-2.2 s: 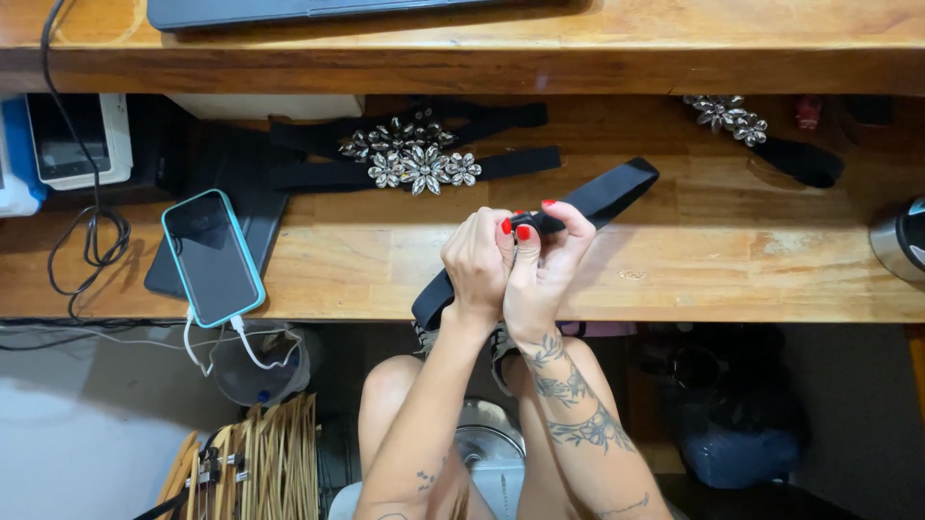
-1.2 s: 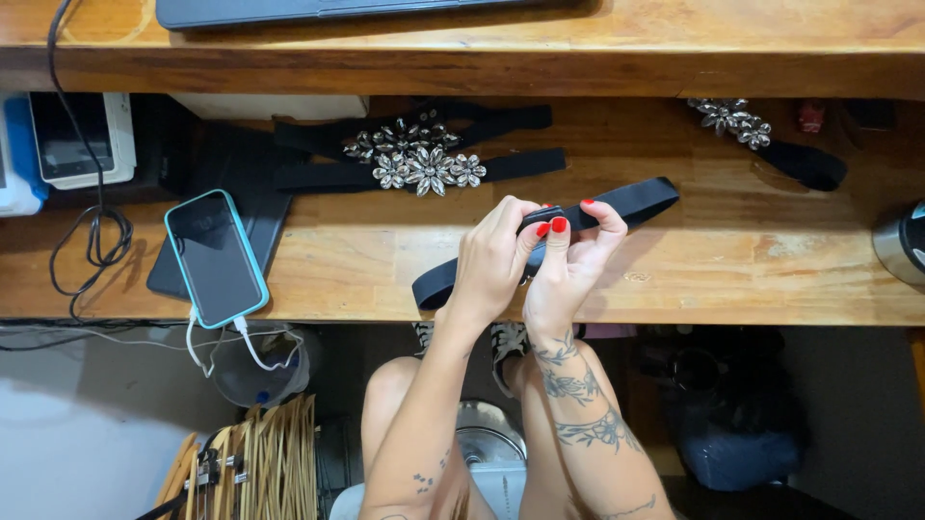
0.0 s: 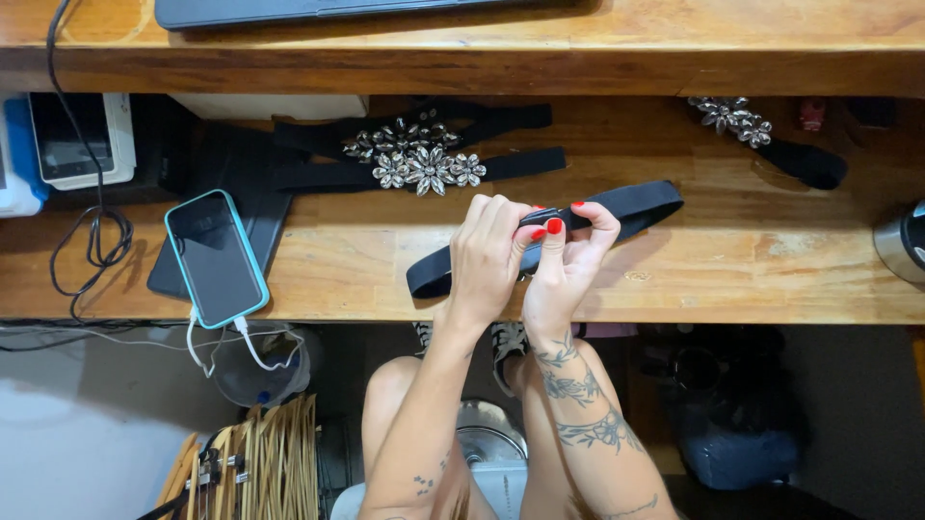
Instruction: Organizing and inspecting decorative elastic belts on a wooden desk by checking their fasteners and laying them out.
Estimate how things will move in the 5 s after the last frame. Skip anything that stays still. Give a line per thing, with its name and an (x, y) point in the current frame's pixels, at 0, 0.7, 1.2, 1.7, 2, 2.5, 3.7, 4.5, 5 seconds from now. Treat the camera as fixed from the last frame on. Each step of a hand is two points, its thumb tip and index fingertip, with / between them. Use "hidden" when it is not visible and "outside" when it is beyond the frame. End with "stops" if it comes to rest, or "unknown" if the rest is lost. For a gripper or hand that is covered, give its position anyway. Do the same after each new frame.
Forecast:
black elastic belt with dark smoky jewels: (535, 251) (535, 253) (534, 253) (537, 252) (557, 251) (558, 252) (535, 255) (413, 217) (425, 207)
left hand: (541, 227)/(531, 219) (539, 225)/(532, 221) (542, 224)/(533, 226) (544, 225)/(535, 221) (517, 272)/(505, 239) (472, 292)/(458, 272) (426, 213)/(406, 204) (229, 228)/(234, 203) (310, 195)/(283, 182)
right hand: (562, 219)/(584, 209) (560, 217)/(582, 205) (563, 217)/(582, 206) (562, 212)/(563, 203) (637, 191)/(634, 161) (617, 199)/(653, 152) (651, 235)/(648, 208) (527, 204)/(545, 215) (545, 186)/(553, 172)

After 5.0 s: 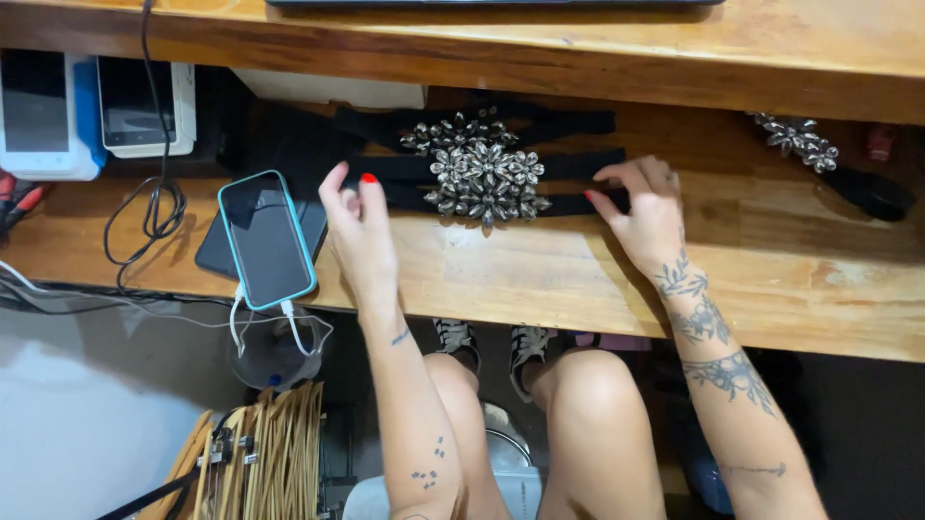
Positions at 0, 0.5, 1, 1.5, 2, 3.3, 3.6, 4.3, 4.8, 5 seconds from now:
black elastic belt with clear crystal flowers: (793, 139) (803, 143) (822, 145) (766, 194) (620, 281) (618, 275) (603, 274) (614, 262) stops
left hand: (364, 183)/(336, 168) (421, 190)/(434, 189) (464, 197)/(471, 194) (538, 205)/(533, 188) (598, 304)/(601, 270) (605, 263)/(585, 260) (583, 233)/(585, 250) (555, 202)/(566, 242) (576, 220)/(580, 256) (571, 227)/(591, 245)
right hand: (592, 192)/(603, 178) (773, 151)/(808, 127) (793, 131)/(800, 153) (757, 213)/(761, 210) (613, 285)/(609, 286) (632, 266)/(633, 224) (589, 242)/(593, 221) (565, 228)/(587, 217) (613, 228)/(591, 220) (641, 226)/(589, 227)

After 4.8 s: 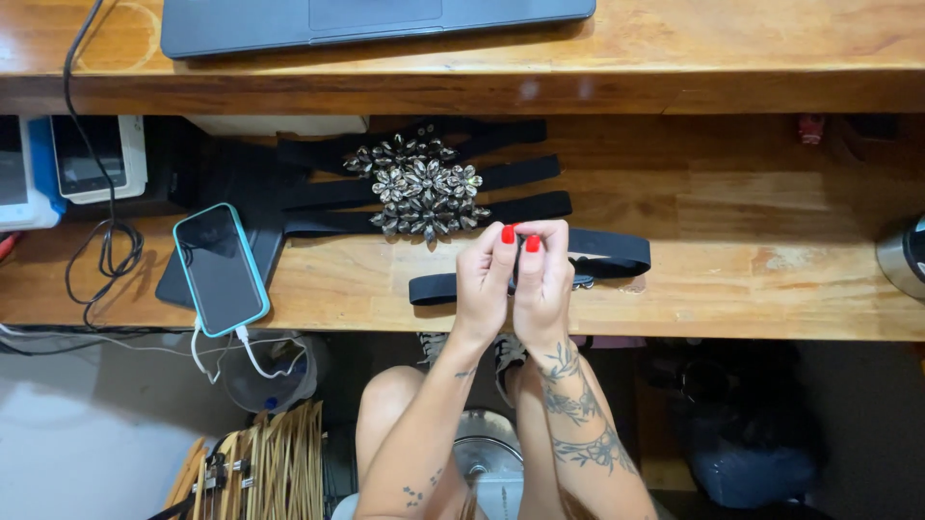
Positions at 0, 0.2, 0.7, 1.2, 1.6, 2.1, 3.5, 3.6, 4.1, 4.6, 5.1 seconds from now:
left hand: (506, 231)/(516, 266) (507, 237)/(530, 253) (529, 245)/(512, 269) (535, 243)/(524, 269) (544, 240)/(552, 266) (511, 217)/(519, 221) (514, 225)/(519, 217) (513, 224)/(518, 219) (537, 244)/(525, 234) (541, 245)/(531, 239) (536, 248)/(525, 244)
right hand: (535, 238)/(521, 230) (562, 234)/(520, 237) (523, 233)/(519, 220) (567, 231)/(534, 234) (629, 222)/(594, 197) (569, 218)/(586, 189) (530, 228)/(578, 193) (530, 229)/(576, 189) (544, 236)/(566, 231) (560, 239)/(581, 235) (558, 236)/(575, 230)

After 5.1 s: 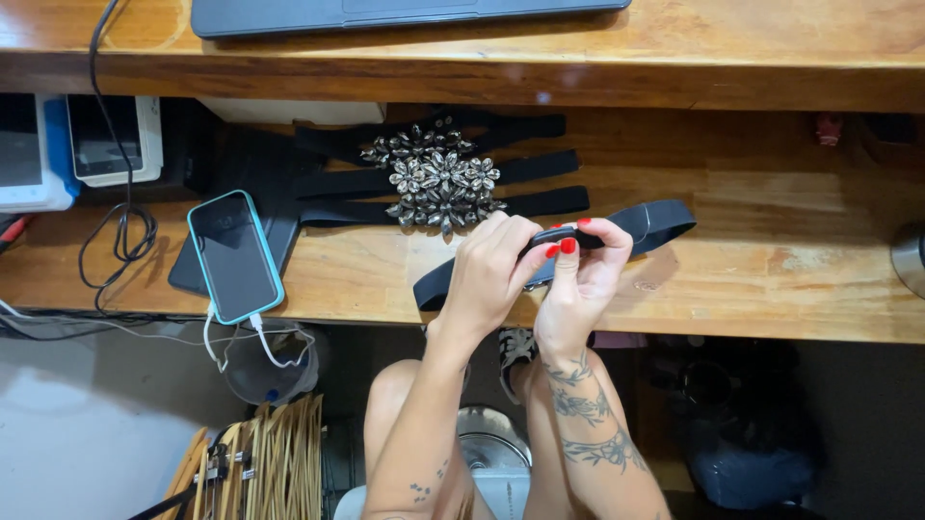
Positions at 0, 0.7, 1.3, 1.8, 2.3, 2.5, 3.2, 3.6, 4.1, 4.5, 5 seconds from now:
black elastic belt with clear crystal flowers: (543, 266) (561, 265) (465, 288) (461, 234) (456, 236) (457, 237) (462, 244) (494, 250) (525, 253) (520, 261) (515, 261)
left hand: (552, 246)/(540, 242) (477, 317)/(473, 300) (215, 259)/(222, 239) (287, 227)/(287, 211) (334, 206)/(333, 232) (312, 209)/(290, 234) (330, 239)/(300, 216) (348, 270)/(326, 267) (422, 268)/(415, 247) (495, 235)/(489, 225) (514, 230)/(509, 220)
right hand: (573, 235)/(591, 229) (646, 214)/(638, 173) (568, 254)/(570, 243) (547, 220)/(554, 212) (543, 219)/(548, 214) (546, 214)/(557, 214) (552, 242)/(559, 229) (591, 235)/(593, 224) (648, 233)/(642, 232) (571, 227)/(558, 215) (514, 252)/(518, 220)

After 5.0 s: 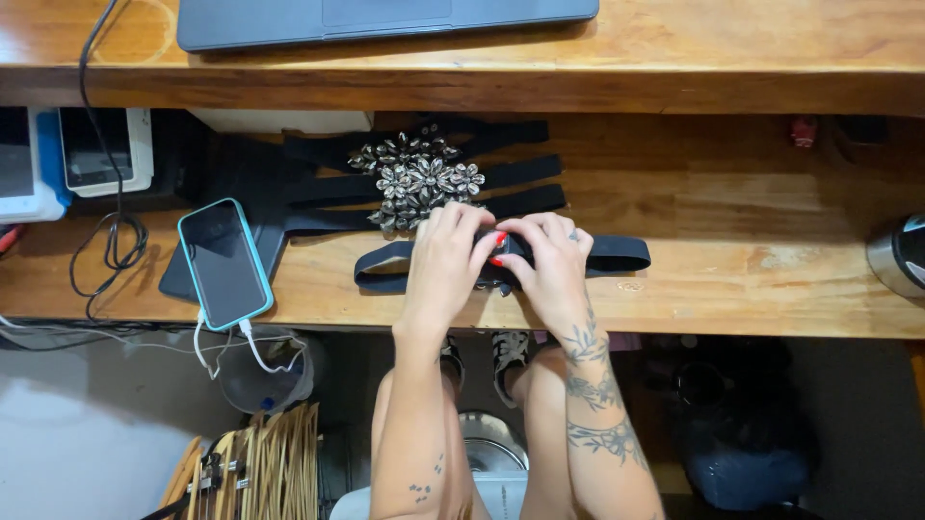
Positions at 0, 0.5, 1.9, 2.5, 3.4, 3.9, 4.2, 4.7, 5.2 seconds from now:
black elastic belt with clear crystal flowers: (499, 269) (505, 270) (535, 262) (548, 267) (532, 261) (531, 259) (528, 262) stops
left hand: (497, 239)/(492, 229) (503, 214)/(504, 254) (555, 244)/(545, 277) (564, 235)/(553, 269) (533, 216)/(535, 224) (517, 208)/(544, 216) (533, 221)/(540, 215) (542, 228)/(536, 225) (561, 238)/(554, 225)
right hand: (499, 260)/(502, 229) (503, 250)/(507, 209) (577, 229)/(536, 228) (650, 216)/(616, 187) (567, 253)/(572, 225) (548, 233)/(572, 210) (548, 232)/(568, 210) (559, 227)/(573, 209) (573, 231)/(582, 216)

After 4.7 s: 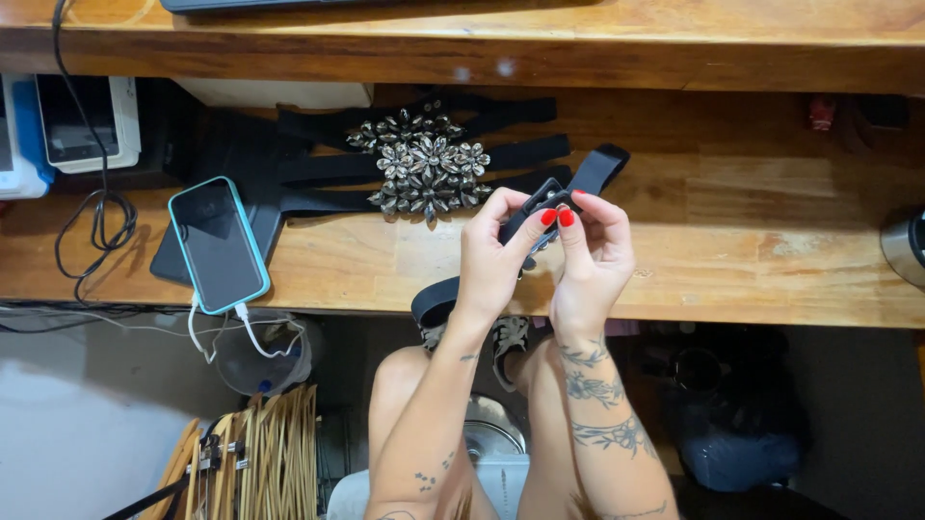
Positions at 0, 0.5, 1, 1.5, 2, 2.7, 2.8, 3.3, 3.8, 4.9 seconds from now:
left hand: (547, 211)/(541, 208) (567, 222)/(560, 209) (549, 211)/(552, 212) (565, 221)/(564, 226) (580, 228)/(570, 229) (571, 227)/(571, 226) (570, 229)/(570, 225) (543, 221)/(561, 220) (542, 222)/(546, 233) (547, 326)/(533, 316)
right hand: (565, 211)/(580, 192) (579, 215)/(589, 200) (567, 211)/(641, 173) (584, 220)/(622, 173) (598, 215)/(609, 205) (592, 215)/(638, 175) (591, 218)/(645, 170) (545, 226)/(633, 162) (583, 219)/(664, 170) (650, 205)/(676, 178)

